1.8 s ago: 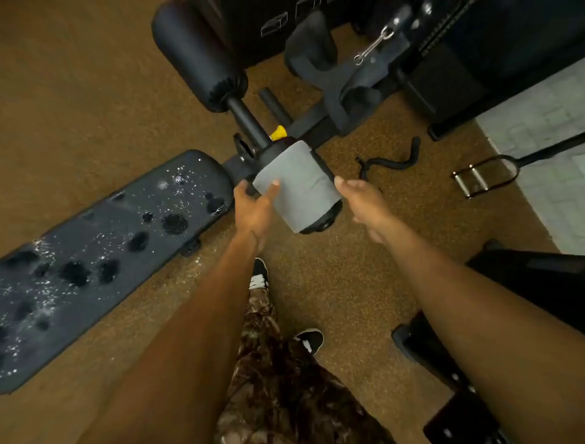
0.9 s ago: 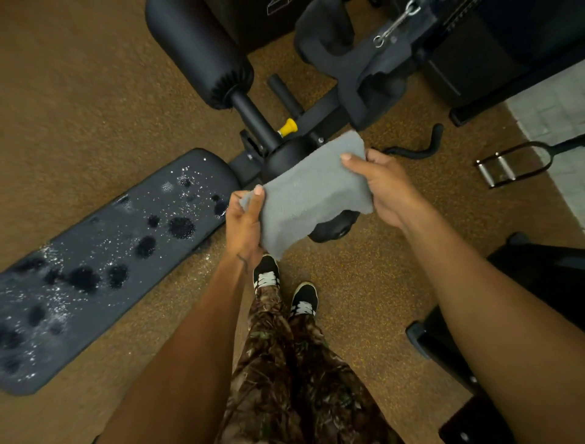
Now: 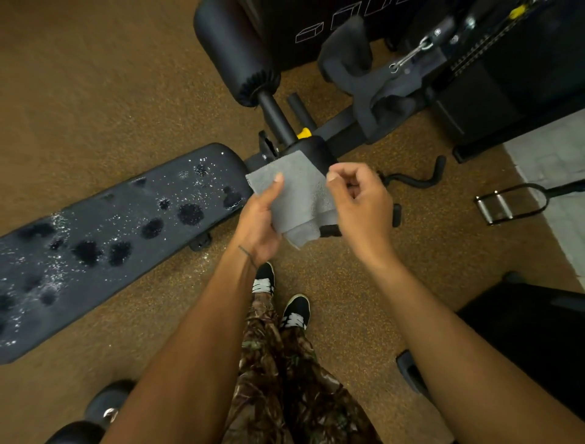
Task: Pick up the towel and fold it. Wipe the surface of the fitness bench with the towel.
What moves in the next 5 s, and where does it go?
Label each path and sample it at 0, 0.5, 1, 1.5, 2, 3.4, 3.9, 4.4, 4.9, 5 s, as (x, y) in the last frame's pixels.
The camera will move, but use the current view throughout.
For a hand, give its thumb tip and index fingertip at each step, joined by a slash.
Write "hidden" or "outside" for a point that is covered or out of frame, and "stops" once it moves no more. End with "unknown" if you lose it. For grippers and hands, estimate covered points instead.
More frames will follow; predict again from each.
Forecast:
gray towel: (297, 197) (263, 229) (239, 171) (233, 189) (234, 186) (221, 148) (206, 146) (204, 154) (209, 158) (221, 158)
left hand: (279, 174)/(297, 180) (253, 223)/(248, 210) (212, 218)/(204, 196) (211, 218)/(204, 196) (217, 216)/(207, 194) (224, 204)/(209, 181) (223, 207)/(210, 183) (212, 212)/(202, 192) stops
right hand: (334, 172)/(333, 167) (270, 213)/(268, 209) (245, 189)/(241, 163) (223, 220)/(219, 189) (234, 206)/(226, 185) (212, 156)/(214, 136) (199, 157)/(196, 139) (195, 169)/(190, 151) (209, 174)/(199, 156) (224, 175)/(215, 157)

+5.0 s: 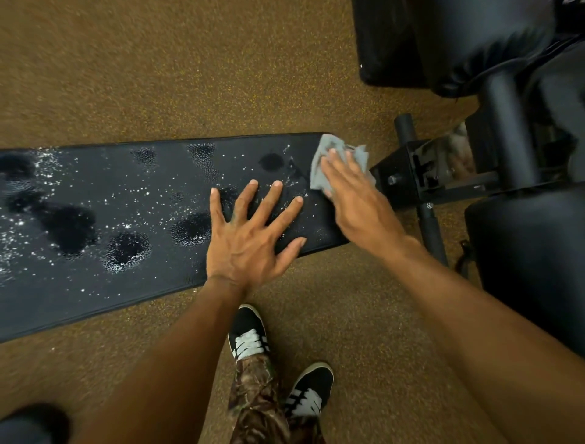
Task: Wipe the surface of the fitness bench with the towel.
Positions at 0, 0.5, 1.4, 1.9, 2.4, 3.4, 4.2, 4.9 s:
gray towel: (338, 163) (346, 162) (350, 193) (344, 193) (341, 199) (325, 244) (320, 233) (322, 226)
left hand: (298, 238)/(291, 200) (298, 239)/(292, 200) (296, 241)/(287, 199) (296, 242)/(287, 200) (295, 242)/(287, 200) (291, 242)/(288, 199) (274, 235)/(278, 196) (258, 239)/(252, 215)
right hand: (332, 189)/(328, 157) (343, 185)/(343, 152) (339, 216)/(344, 182) (325, 212)/(335, 183) (318, 216)/(325, 189) (314, 282)/(306, 245) (297, 263)/(297, 228) (303, 250)/(309, 215)

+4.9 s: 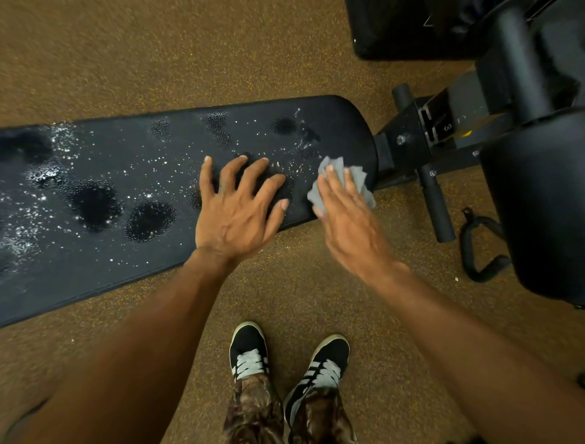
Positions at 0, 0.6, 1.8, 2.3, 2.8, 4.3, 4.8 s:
gray towel: (340, 183) (320, 185) (330, 155) (312, 150) (309, 146) (305, 112) (284, 102)
left hand: (279, 199)/(270, 178) (269, 202)/(269, 176) (269, 208)/(267, 178) stops
right hand: (323, 208)/(326, 174) (294, 213)/(295, 180) (306, 169)/(306, 139) (294, 173)/(291, 145) (296, 174)/(289, 145) (297, 133)/(292, 103) (270, 123)/(269, 96)

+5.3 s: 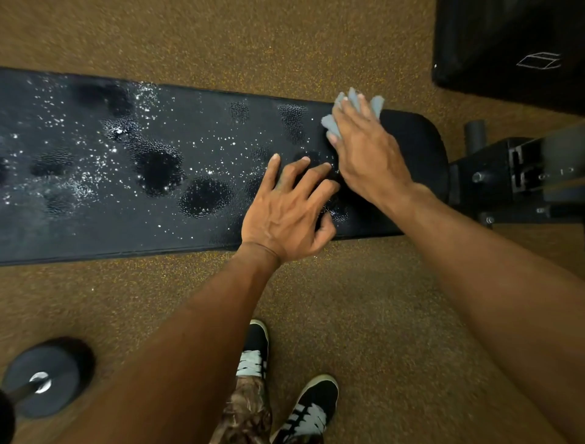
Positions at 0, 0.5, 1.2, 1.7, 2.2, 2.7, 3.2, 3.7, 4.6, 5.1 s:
gray towel: (353, 113) (333, 115) (347, 113) (351, 122) (340, 142) (333, 160) (339, 196) (345, 222) (337, 205) (306, 192)
left hand: (324, 214)/(323, 187) (321, 208)/(319, 188) (299, 212)/(282, 177) (295, 211)/(281, 174) (295, 214)/(281, 177) (298, 215)/(283, 179) (298, 216)/(283, 178) (293, 216)/(282, 178) (367, 253)/(357, 225) (313, 209)/(310, 201)
right hand: (334, 133)/(338, 107) (318, 140)/(321, 117) (334, 134)/(336, 102) (335, 148)/(338, 116) (320, 165)/(327, 133) (317, 189)/(318, 158) (331, 227)/(322, 191) (340, 257)/(330, 216) (372, 177)/(373, 138) (360, 177)/(373, 139)

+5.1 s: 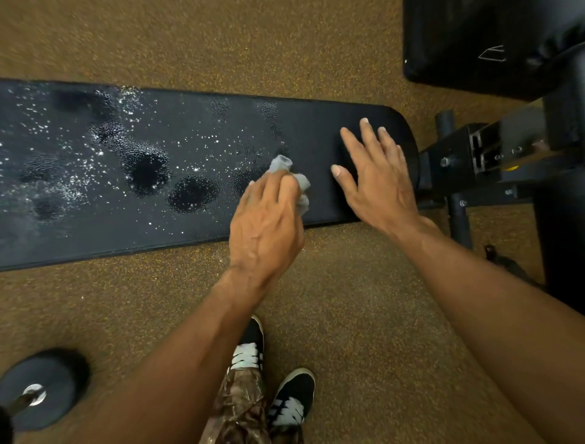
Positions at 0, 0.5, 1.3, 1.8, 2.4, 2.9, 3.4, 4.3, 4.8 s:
gray towel: (289, 183) (294, 188) (294, 193) (300, 195) (281, 206) (273, 199) (274, 177) (271, 156) (269, 126)
left hand: (297, 198)/(293, 191) (322, 206)/(317, 172) (303, 221)/(317, 185) (307, 228)/(321, 198) (279, 237)/(291, 208) (272, 216)/(281, 184) (272, 196)/(285, 165) (260, 166)/(278, 148) (250, 135)/(264, 116)
right hand: (338, 167)/(348, 131) (346, 183)/(352, 147) (338, 192)/(342, 138) (339, 191)/(341, 138) (337, 192)/(342, 139) (316, 205)/(324, 146) stops

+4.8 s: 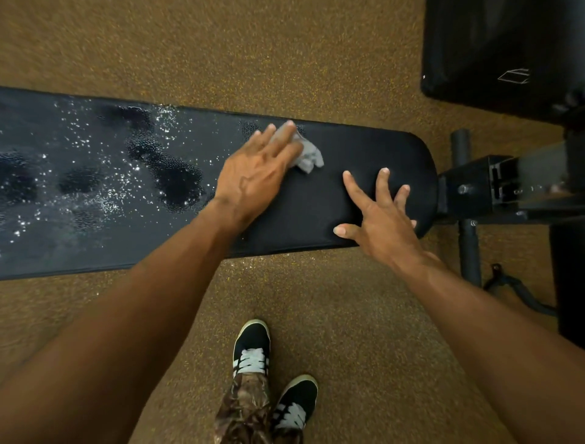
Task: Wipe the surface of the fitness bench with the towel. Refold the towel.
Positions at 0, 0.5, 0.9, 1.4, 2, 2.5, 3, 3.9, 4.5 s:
gray towel: (296, 149) (293, 164) (300, 134) (296, 139) (298, 163) (277, 174) (305, 156) (283, 183) (287, 203)
left hand: (278, 157)/(292, 139) (288, 185)/(287, 154) (285, 136)/(284, 122) (284, 148)/(292, 128) (280, 164)/(303, 143) (276, 161)/(262, 145) (257, 128)/(284, 155) (283, 182)/(251, 128) (271, 181)/(246, 169)
right hand: (335, 224)/(348, 170) (335, 226)/(347, 171) (335, 225)/(348, 170) (335, 227)/(347, 171) (338, 182)/(347, 159) (299, 185)/(296, 176) (311, 120)/(292, 89) (314, 181)/(309, 152) (299, 189)/(292, 171)

